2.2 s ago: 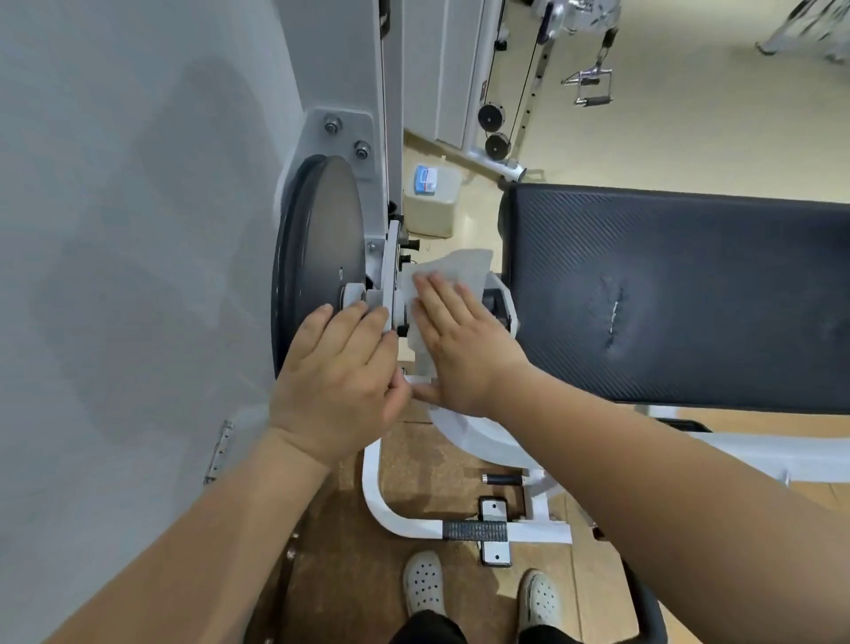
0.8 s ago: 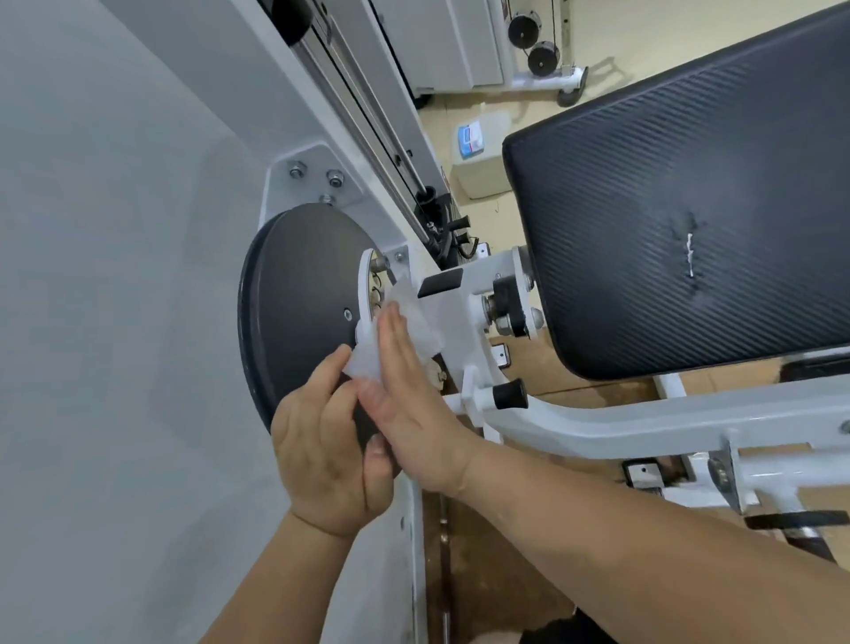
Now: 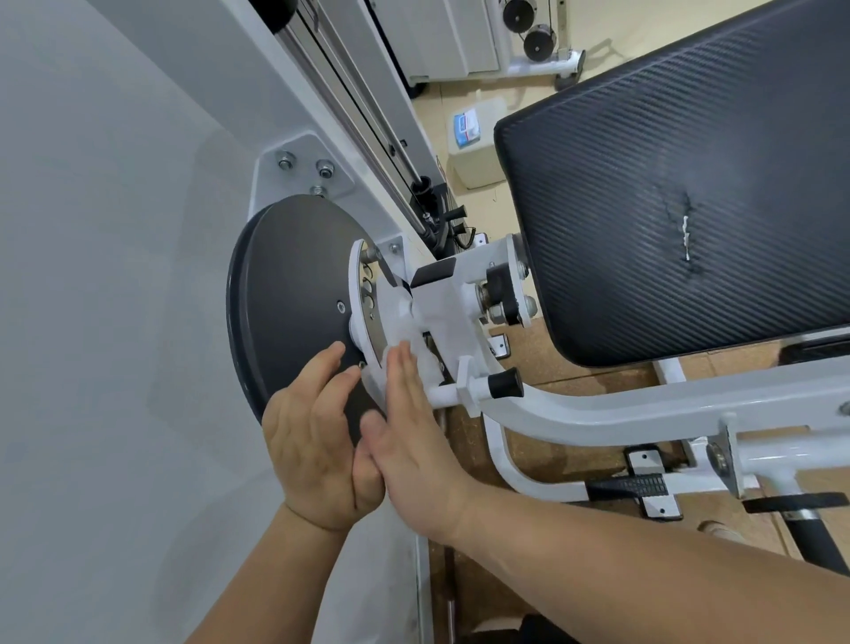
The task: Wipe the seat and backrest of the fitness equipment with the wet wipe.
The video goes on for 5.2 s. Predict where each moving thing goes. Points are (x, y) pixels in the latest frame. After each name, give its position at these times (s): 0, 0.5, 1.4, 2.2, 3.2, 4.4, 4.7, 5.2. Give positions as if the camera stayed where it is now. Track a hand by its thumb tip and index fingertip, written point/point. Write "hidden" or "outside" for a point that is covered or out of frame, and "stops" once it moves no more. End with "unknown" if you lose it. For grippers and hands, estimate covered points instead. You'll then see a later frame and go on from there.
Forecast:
white wet wipe: (405, 361) (385, 301) (364, 327) (351, 335) (373, 343) (118, 410) (202, 280) (233, 292)
left hand: (366, 408)/(354, 362) (369, 413)/(356, 362) (365, 435)/(363, 414) (347, 441)/(286, 406) (376, 455)/(289, 406) (19, 399)/(44, 386) (173, 289)/(187, 265) (243, 281)/(235, 243)
right hand: (352, 406)/(390, 343) (342, 326)/(371, 290) (399, 421)/(383, 363) (401, 386)/(347, 317) (388, 393)/(377, 351) (244, 424)/(219, 346) (192, 341)/(208, 273) (218, 282)/(232, 220)

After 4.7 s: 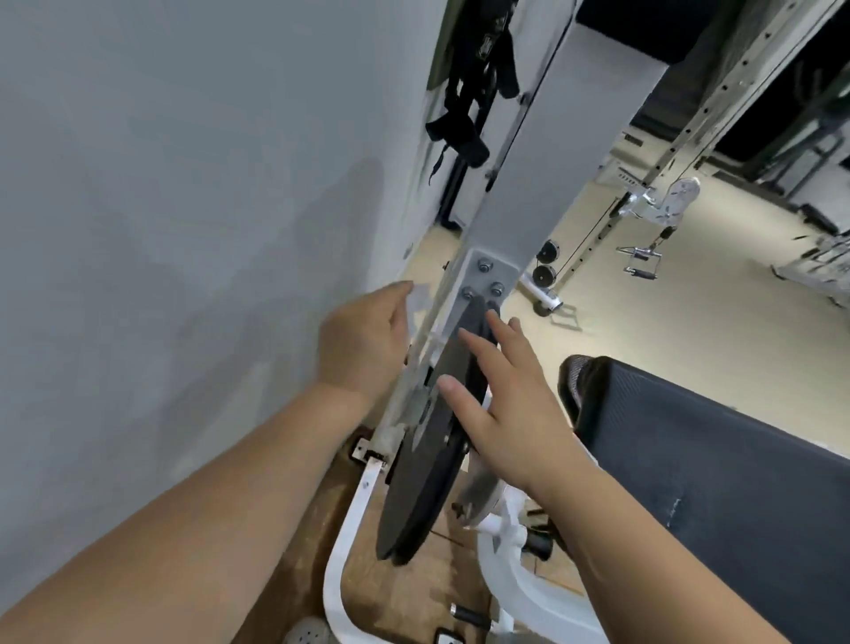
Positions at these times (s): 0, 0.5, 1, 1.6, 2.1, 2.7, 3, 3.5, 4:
white wet wipe: (416, 308) (408, 326) (427, 322) (439, 295) (444, 285) (390, 377) (390, 401) (420, 303) (462, 301)
left hand: (396, 299)/(405, 285) (443, 334)/(442, 298) (419, 316)/(444, 310) (455, 261)/(469, 266) (453, 262)/(470, 270) (404, 377)/(410, 343) (405, 412)/(405, 371) (441, 292)/(453, 274) (462, 306)/(476, 279)
right hand: (442, 374)/(457, 324) (447, 330)/(474, 293) (454, 324)/(464, 291) (455, 325)/(458, 296) (451, 328)/(454, 299) (452, 326)/(449, 295) (455, 326)/(454, 299) (454, 325)/(453, 292) (455, 324)/(460, 295)

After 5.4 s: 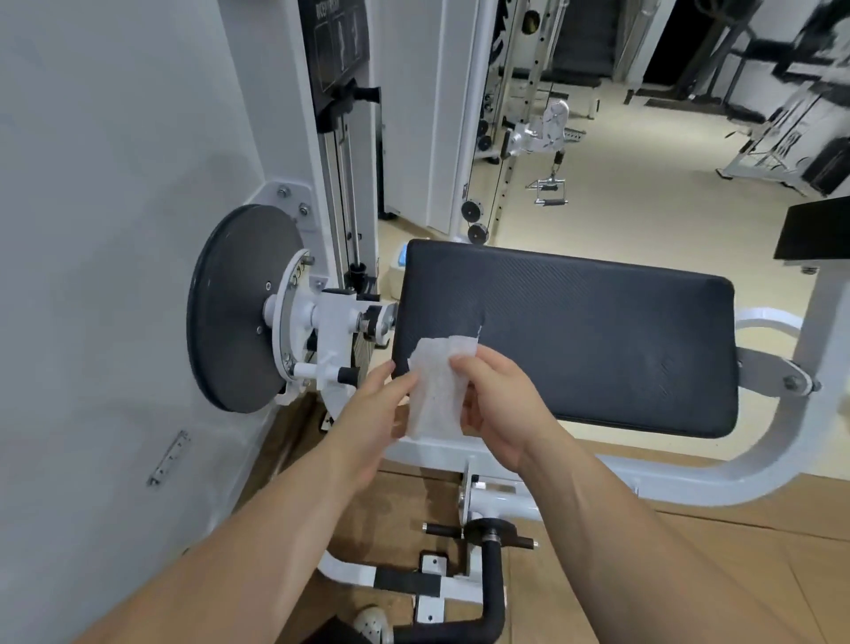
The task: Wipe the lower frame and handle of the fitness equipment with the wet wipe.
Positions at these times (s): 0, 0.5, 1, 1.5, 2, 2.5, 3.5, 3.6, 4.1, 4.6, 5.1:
white wet wipe: (438, 385) (498, 371) (510, 335) (517, 324) (518, 340) (520, 266) (489, 373) (486, 369) (422, 342) (436, 279) (453, 267)
left hand: (416, 366)/(414, 362) (475, 359)/(474, 359) (504, 348)/(490, 357) (492, 358)/(496, 366) (447, 345)/(430, 323) (442, 351)/(428, 324) (439, 350)/(429, 322) (438, 350)/(429, 320) (404, 391)/(398, 379) (396, 398)/(403, 373) (392, 399)/(395, 398)
right hand: (457, 366)/(433, 363) (526, 360)/(522, 366) (526, 295)/(523, 300) (501, 344)/(503, 324) (493, 356)/(503, 334) (485, 281)/(501, 248) (471, 409)/(467, 365) (475, 408)/(463, 367) (413, 382)/(401, 340) (406, 300)/(413, 261) (424, 285)/(432, 248)

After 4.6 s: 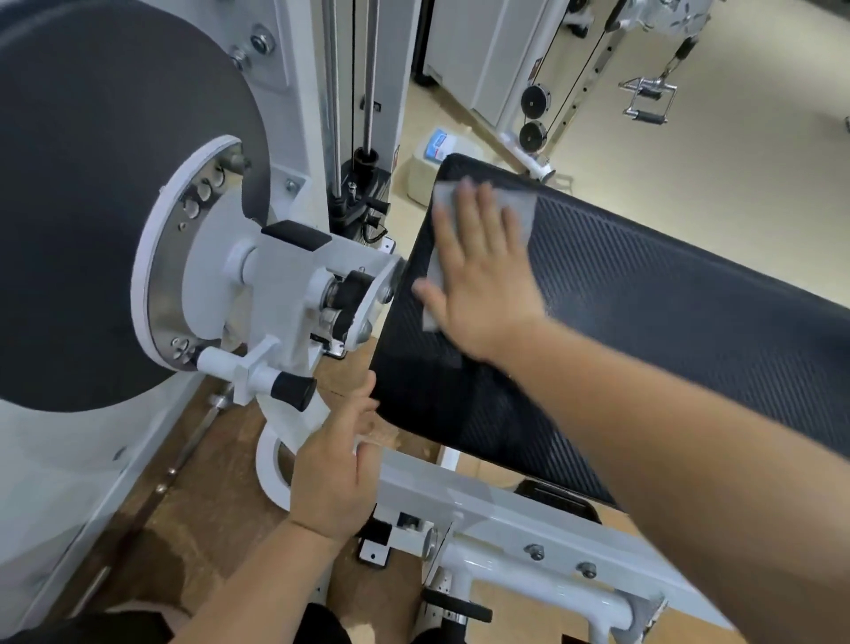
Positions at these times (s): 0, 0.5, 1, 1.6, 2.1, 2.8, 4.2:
white wet wipe: (478, 246) (514, 228) (456, 307) (517, 426) (597, 352) (629, 357) (711, 446)
left hand: (364, 435)/(386, 392) (358, 435)/(362, 436) (363, 443)/(371, 427) (433, 432)/(432, 358) (440, 433)/(438, 355) (575, 406)/(584, 334) (688, 444)/(698, 374)
right hand: (417, 271)/(446, 199) (455, 250)/(485, 181) (423, 345)/(412, 277) (476, 475)/(490, 403) (532, 373)/(575, 317) (565, 377)/(611, 323) (672, 491)/(693, 424)

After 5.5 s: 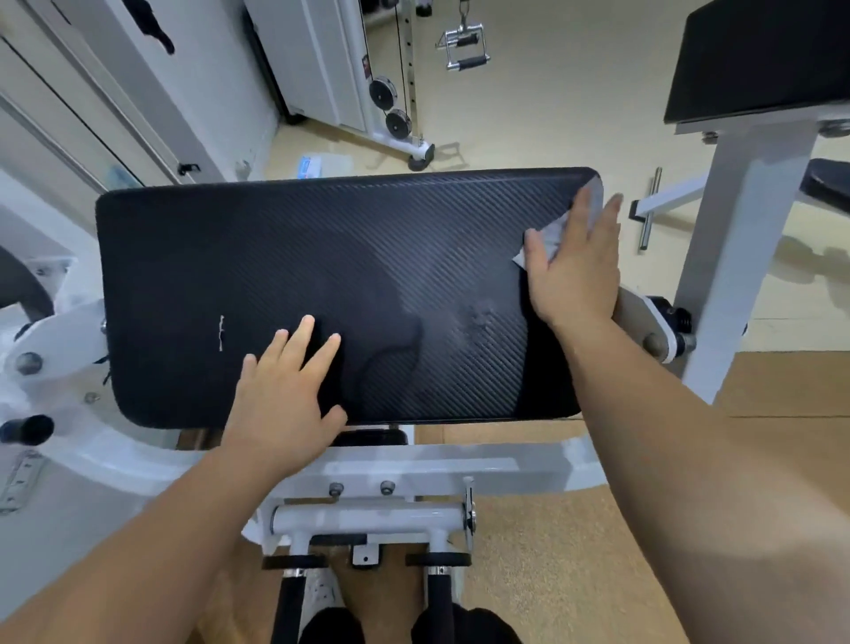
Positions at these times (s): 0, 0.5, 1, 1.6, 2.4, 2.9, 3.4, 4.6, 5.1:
white wet wipe: (564, 236) (400, 401) (341, 519) (357, 520) (313, 519) (390, 516) (368, 520) (420, 521) (307, 566)
left hand: (338, 407)/(333, 337) (274, 556)/(268, 500) (242, 632)/(238, 619) outside outside outside outside outside outside
right hand: (534, 234)/(586, 196) (376, 433)/(381, 389) (317, 561)/(329, 511) (312, 564)/(353, 493) (258, 569)/(314, 498) (325, 540)/(397, 485) (307, 552)/(364, 497) (355, 544)/(426, 496) (273, 603)/(297, 537)

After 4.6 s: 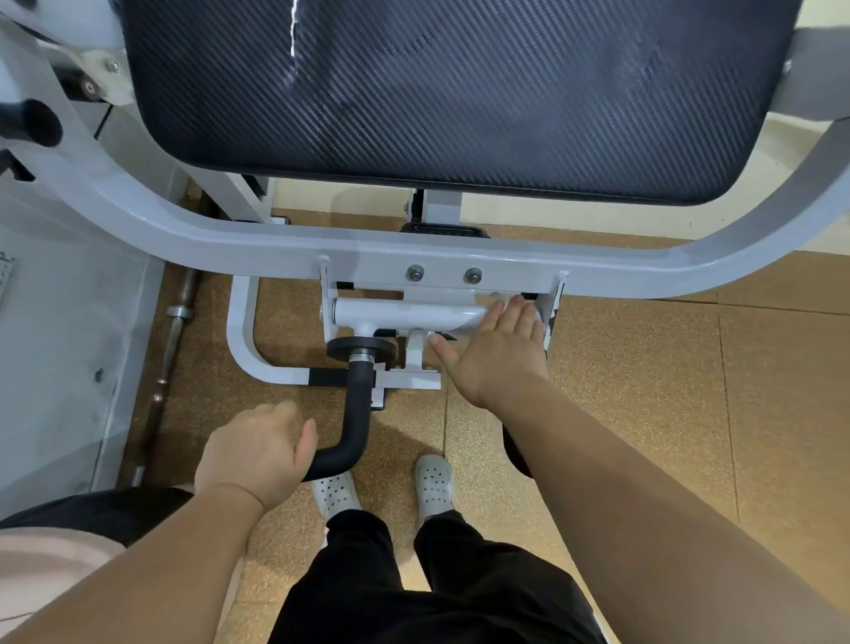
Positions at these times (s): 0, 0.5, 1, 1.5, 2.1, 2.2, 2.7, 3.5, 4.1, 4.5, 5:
white wet wipe: (505, 316) (398, 338) (352, 410) (338, 441) (314, 468) (275, 477) (332, 448) (258, 472) (338, 420) (266, 471) (355, 438)
left hand: (308, 420)/(289, 439) (306, 420)/(287, 442) (249, 445)/(252, 446) (237, 472)/(246, 453) (196, 490)/(218, 457) (175, 503)/(205, 460) (152, 514)/(195, 461) (163, 527)/(206, 462) (199, 499)/(218, 438) (185, 495)/(218, 442) (252, 510)/(242, 429)
right hand: (437, 332)/(505, 298) (366, 366)/(380, 314) (288, 485)/(330, 404) (278, 531)/(313, 435) (220, 555)/(296, 449) (188, 578)/(231, 465) (244, 526)/(300, 434) (197, 575)/(228, 475) (271, 469)/(325, 395) (193, 553)/(224, 455) (391, 455)/(341, 418)

